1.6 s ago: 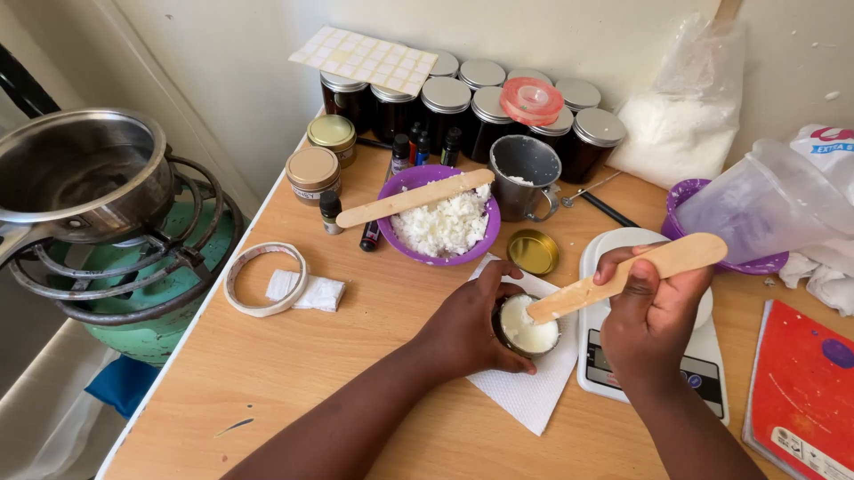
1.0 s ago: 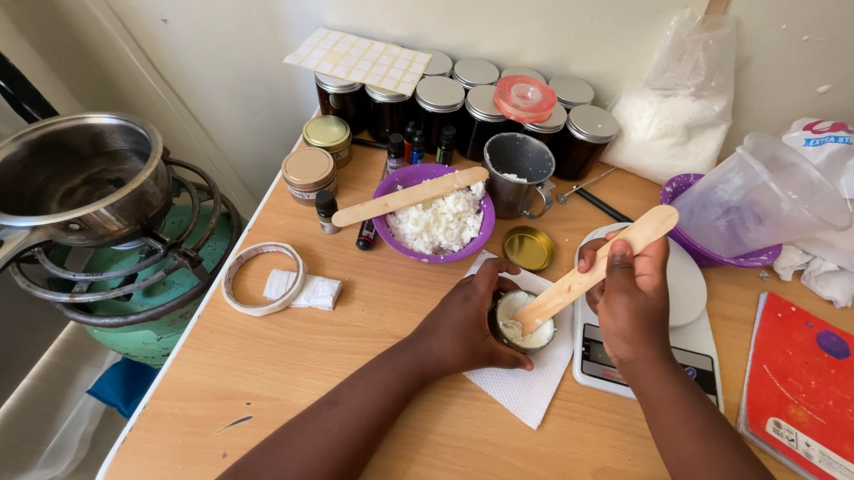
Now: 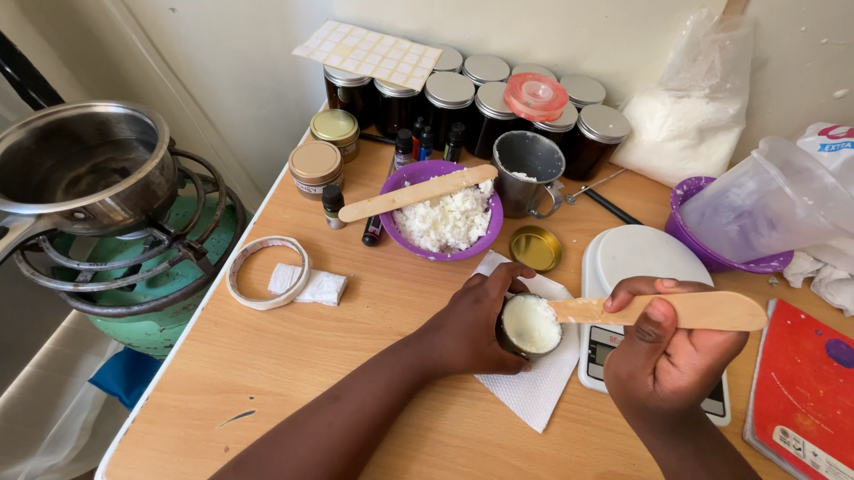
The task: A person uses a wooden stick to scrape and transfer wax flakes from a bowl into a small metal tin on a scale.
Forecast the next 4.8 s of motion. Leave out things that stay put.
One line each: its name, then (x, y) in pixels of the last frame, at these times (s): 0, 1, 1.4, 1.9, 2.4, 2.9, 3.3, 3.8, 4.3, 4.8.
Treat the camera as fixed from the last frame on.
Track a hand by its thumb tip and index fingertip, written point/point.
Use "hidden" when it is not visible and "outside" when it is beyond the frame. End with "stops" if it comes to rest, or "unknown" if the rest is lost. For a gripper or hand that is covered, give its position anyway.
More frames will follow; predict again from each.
wooden stick: (657, 311) (667, 305) (626, 324) (626, 303) (637, 284) (636, 275) (616, 270) (640, 279) (661, 294) (631, 307)
right hand: (656, 302)/(676, 300) (668, 297)/(687, 290) (619, 318)/(619, 305) (623, 299)/(631, 290) (643, 274)/(654, 272) (650, 261)/(654, 259) (634, 247)/(630, 242) (655, 265)/(651, 262) (665, 286)/(675, 281) (627, 297)/(626, 293)

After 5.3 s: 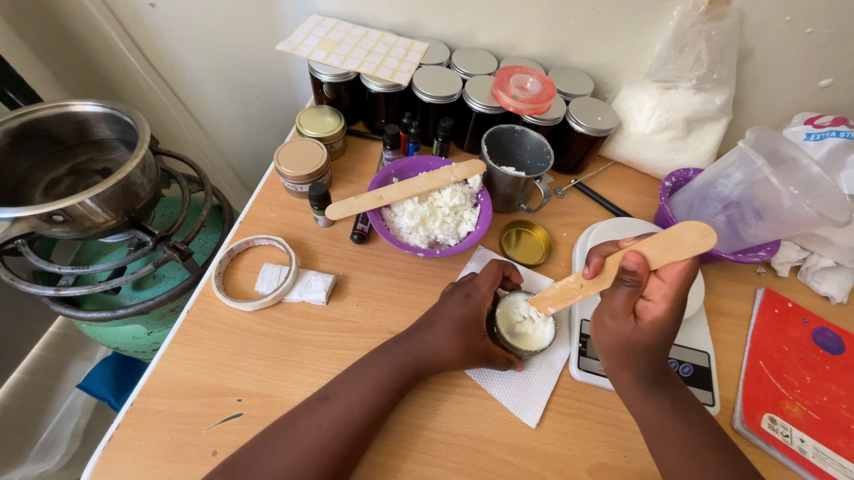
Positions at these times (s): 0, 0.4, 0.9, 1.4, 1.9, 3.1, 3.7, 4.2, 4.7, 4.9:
wooden stick: (622, 268) (610, 261) (609, 266) (647, 287) (625, 302) (629, 278) (630, 272) (610, 262) (622, 271) (635, 284)
left hand: (519, 373)/(517, 290) (517, 368)/(519, 282) (518, 371)/(517, 280) (511, 370)/(525, 268) (521, 374)/(525, 276) (520, 374)/(521, 283) (519, 372)/(523, 281) (520, 372)/(522, 281) (516, 370)/(527, 275) (518, 391)/(529, 264)
right hand: (633, 253)/(634, 251) (631, 241)/(622, 238) (634, 242)/(626, 237) (651, 280)/(658, 273) (613, 293)/(611, 285) (634, 266)/(630, 264) (642, 257)/(632, 251) (625, 241)/(619, 238) (643, 253)/(629, 250) (639, 278)/(641, 271)

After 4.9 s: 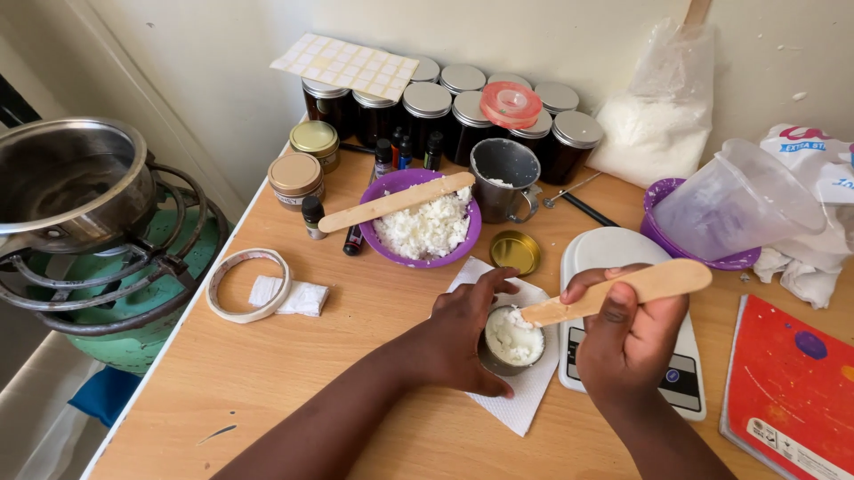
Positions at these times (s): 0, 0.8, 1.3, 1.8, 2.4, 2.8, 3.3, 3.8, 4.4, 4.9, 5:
wooden stick: (615, 293) (596, 280) (583, 273) (615, 296) (592, 313) (595, 285) (585, 274) (623, 283) (586, 316) (580, 298) (583, 292)
left hand: (507, 399)/(516, 274) (506, 381)/(511, 283) (508, 380)/(511, 280) (514, 396)/(515, 275) (511, 384)/(511, 281) (509, 380)/(514, 283) (508, 382)/(513, 283) (503, 373)/(515, 278) (512, 382)/(508, 286) stops
right hand: (619, 287)/(621, 280) (597, 273)/(583, 265) (601, 250)/(591, 247) (612, 289)/(610, 283) (585, 309)/(575, 296) (595, 275)/(583, 267) (604, 252)/(591, 249) (632, 277)/(624, 262) (578, 316)/(576, 311) (575, 294)/(573, 288) (579, 286)/(580, 281)

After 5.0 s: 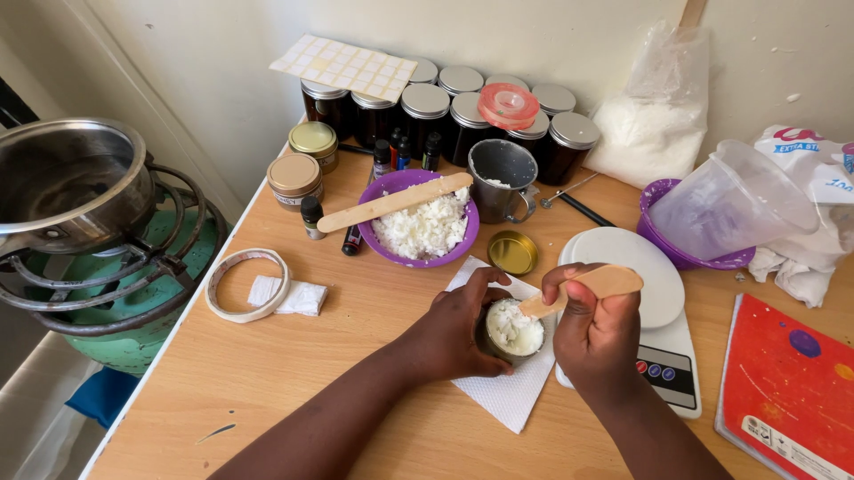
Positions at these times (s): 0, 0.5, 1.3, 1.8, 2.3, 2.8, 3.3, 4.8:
wooden stick: (580, 291) (591, 275) (586, 276) (607, 315) (585, 311) (596, 277) (585, 272) (607, 280)
right hand: (576, 285)/(577, 279) (591, 259)/(580, 257) (598, 255)/(586, 255) (595, 315)/(591, 303) (577, 310)/(572, 307) (601, 266)/(590, 262) (599, 253)/(588, 253) (605, 268)/(610, 270)

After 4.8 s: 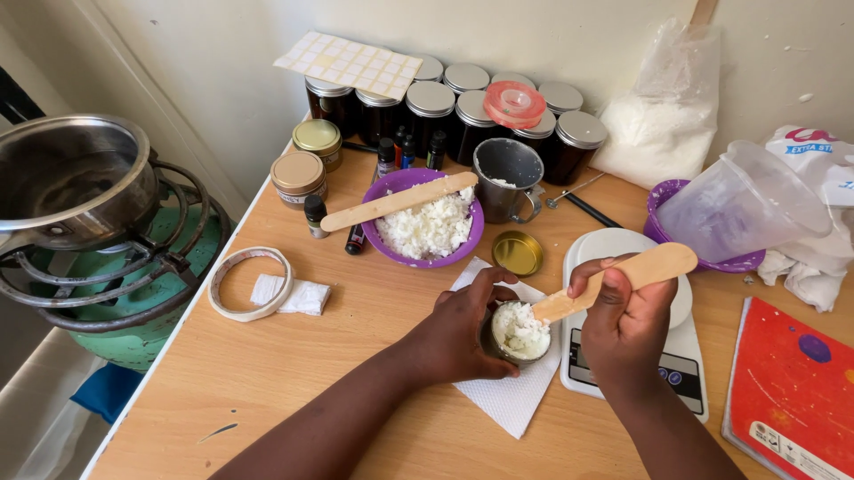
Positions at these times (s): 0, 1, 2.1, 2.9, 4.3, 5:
wooden stick: (614, 283) (599, 304) (638, 302) (611, 283) (644, 310) (650, 300)
right hand: (612, 271)/(617, 272) (591, 301)/(582, 295) (629, 297)/(629, 287) (608, 273)/(591, 270) (637, 303)/(643, 296) (645, 292)/(650, 288)

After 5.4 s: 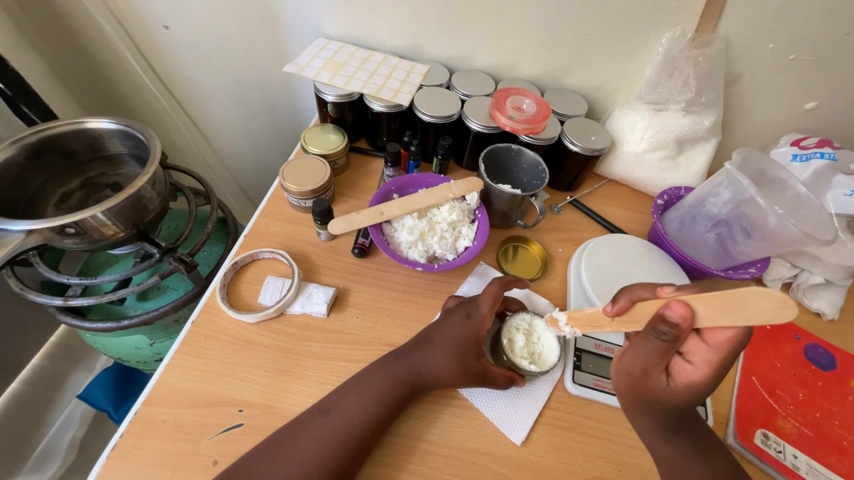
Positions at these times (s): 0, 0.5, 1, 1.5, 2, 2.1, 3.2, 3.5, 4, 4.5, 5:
wooden stick: (674, 313) (615, 336) (633, 334) (628, 325) (604, 328) (613, 304) (648, 218) (561, 181) (516, 192) (520, 191) (528, 183)
small metal tin with wax: (527, 344) (526, 343) (527, 344) (526, 344) (526, 343) (527, 342) (504, 258) (453, 178) (426, 164) (435, 172) (427, 163)
left hand: (519, 389)/(524, 287) (519, 391)/(522, 284) (518, 385)/(522, 287) (518, 390)/(523, 286) (517, 386)/(520, 289) (517, 387)/(520, 289) (495, 298)/(500, 204) (428, 203)/(460, 115) (398, 189)/(439, 119) (409, 186)/(453, 132) (399, 193)/(436, 122)
right hand: (676, 301)/(686, 300) (605, 337)/(596, 324) (619, 334)/(611, 315) (620, 322)/(612, 315) (594, 324)/(589, 313) (603, 301)/(603, 297) (659, 211)/(641, 209) (583, 173)/(559, 176) (534, 188)/(522, 188) (525, 182)/(516, 185) (539, 175)/(532, 174)

